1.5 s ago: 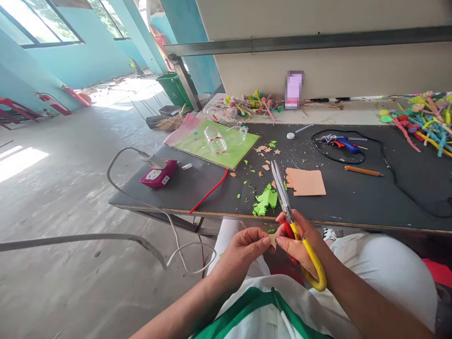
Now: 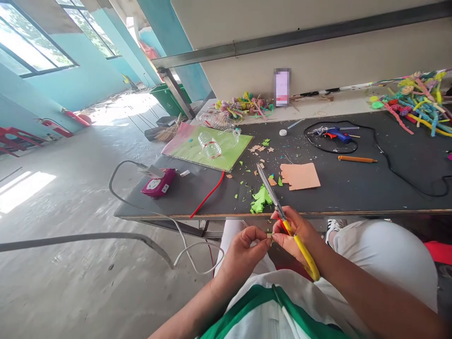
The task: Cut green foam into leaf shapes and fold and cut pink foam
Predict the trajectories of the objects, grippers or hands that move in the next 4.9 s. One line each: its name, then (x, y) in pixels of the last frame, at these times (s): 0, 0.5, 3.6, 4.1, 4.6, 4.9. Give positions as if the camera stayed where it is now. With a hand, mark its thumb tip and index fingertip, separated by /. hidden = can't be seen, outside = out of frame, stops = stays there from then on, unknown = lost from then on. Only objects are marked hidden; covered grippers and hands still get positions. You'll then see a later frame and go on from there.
scissors with yellow and red handles: (283, 218) (288, 215) hidden hidden (266, 233) (282, 215)
small green and peach foam star: (269, 236) (272, 237) (243, 204) (244, 204) (243, 202) (247, 211)
left hand: (272, 239)/(268, 246) (258, 227)/(268, 236) (240, 206)/(242, 213) (241, 205)/(244, 212) (241, 204)/(245, 211) (245, 210)/(248, 219)

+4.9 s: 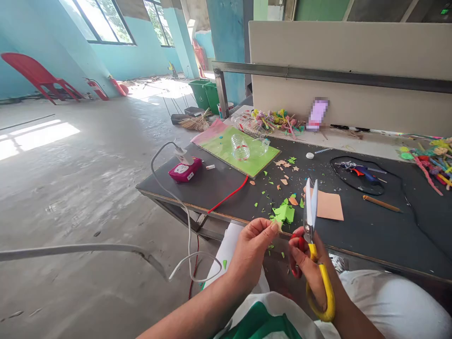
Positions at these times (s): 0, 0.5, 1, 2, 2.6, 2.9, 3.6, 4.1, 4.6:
scissors with yellow and red handles: (311, 240) (318, 243) (327, 243) (298, 273) (283, 285) (280, 285) (279, 282) (277, 280) (276, 277)
small green and peach foam star: (278, 225) (296, 252) (297, 244) (265, 255) (251, 262) hidden hidden hidden hidden
left hand: (277, 224)/(276, 233) (299, 250)/(294, 257) (301, 250)/(295, 244) (265, 256)/(259, 256) (255, 269)/(252, 268) (258, 271)/(251, 275) (254, 271)/(251, 273) (255, 273)/(251, 273) (253, 266)/(249, 270)
right hand: (289, 242)/(294, 235) (296, 253)/(303, 239) (301, 241)/(309, 235) (296, 287)/(278, 265) (281, 307)/(272, 279) (282, 301)/(275, 282) (283, 295)/(275, 274) (276, 297)/(273, 276) (279, 293)/(273, 274)

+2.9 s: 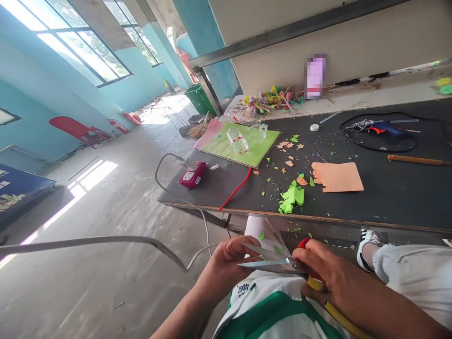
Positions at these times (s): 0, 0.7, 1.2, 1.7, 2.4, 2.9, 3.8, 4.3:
scissors with yellow and red handles: (298, 268) (298, 265) (296, 264) (295, 261) stops
right hand: (302, 284)/(292, 266) (303, 277)/(292, 258) (297, 280)/(292, 260) (300, 276)/(291, 258) (297, 274)/(295, 262) (296, 273)/(295, 262) (302, 271)/(297, 257) (301, 273)/(295, 257)

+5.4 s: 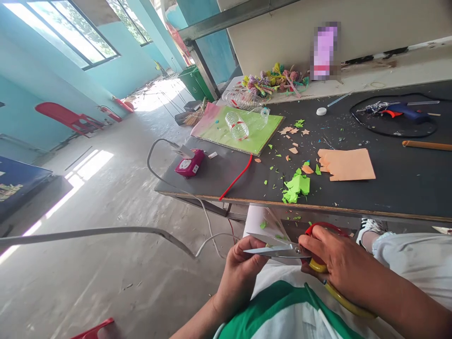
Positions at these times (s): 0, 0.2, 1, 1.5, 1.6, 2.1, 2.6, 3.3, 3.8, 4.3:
scissors with yellow and red handles: (300, 252) (299, 251) (316, 238) (316, 236) (314, 239) (320, 228) (318, 225) (321, 230) (324, 217) (343, 212)
small green and peach foam star: hidden hidden (301, 251) (297, 253) (296, 253) (297, 248) (293, 246) (300, 244) (297, 238) (313, 230)
left hand: (268, 252)/(266, 255) (268, 249)/(265, 253) (301, 254)/(293, 255) (300, 255)/(292, 257) (300, 255)/(295, 258) (288, 244)/(294, 248) (282, 254)/(295, 256) (290, 237)/(297, 246) (295, 238)/(292, 244) (314, 228)/(302, 233)
right hand: (307, 263)/(301, 252) (306, 261)/(299, 251) (304, 261)/(297, 238) (300, 255)/(296, 235) (300, 260)/(294, 239) (300, 249)/(301, 231) (301, 234)/(300, 229) (304, 249)/(303, 229) (304, 228)/(306, 219) (322, 222)/(325, 205)

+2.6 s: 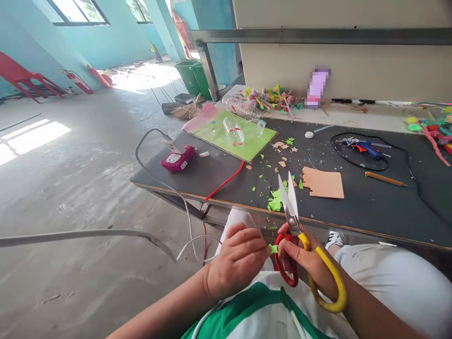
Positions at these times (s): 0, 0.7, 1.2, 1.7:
scissors with yellow and red handles: (297, 231) (299, 236) (302, 225) (318, 222)
small green and peach foam star: (274, 249) (280, 247) (277, 242) (292, 235)
left hand: (263, 256)/(274, 258) (271, 241)/(276, 249) (276, 242)/(272, 248) (294, 233)/(283, 237)
right hand: (283, 238)/(281, 234) (282, 252)/(283, 235) (285, 233)/(287, 225) (300, 229)/(304, 215)

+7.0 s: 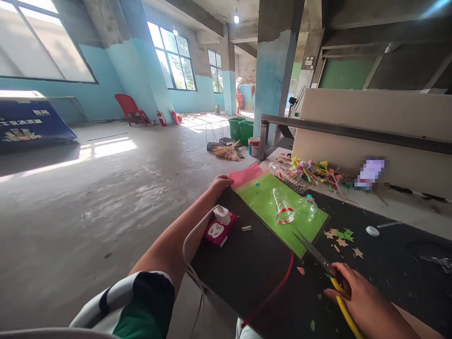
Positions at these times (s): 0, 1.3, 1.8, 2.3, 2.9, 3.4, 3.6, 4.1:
scissors with yellow and red handles: (331, 271) (314, 268) hidden hidden hidden hidden hidden hidden
right hand: (331, 286)/(329, 268) (297, 240)/(286, 234) (235, 186)/(235, 180) (235, 188)/(235, 183) (252, 164)/(254, 160) (259, 165)/(260, 163) (256, 163)/(257, 161) (253, 168)/(253, 167)

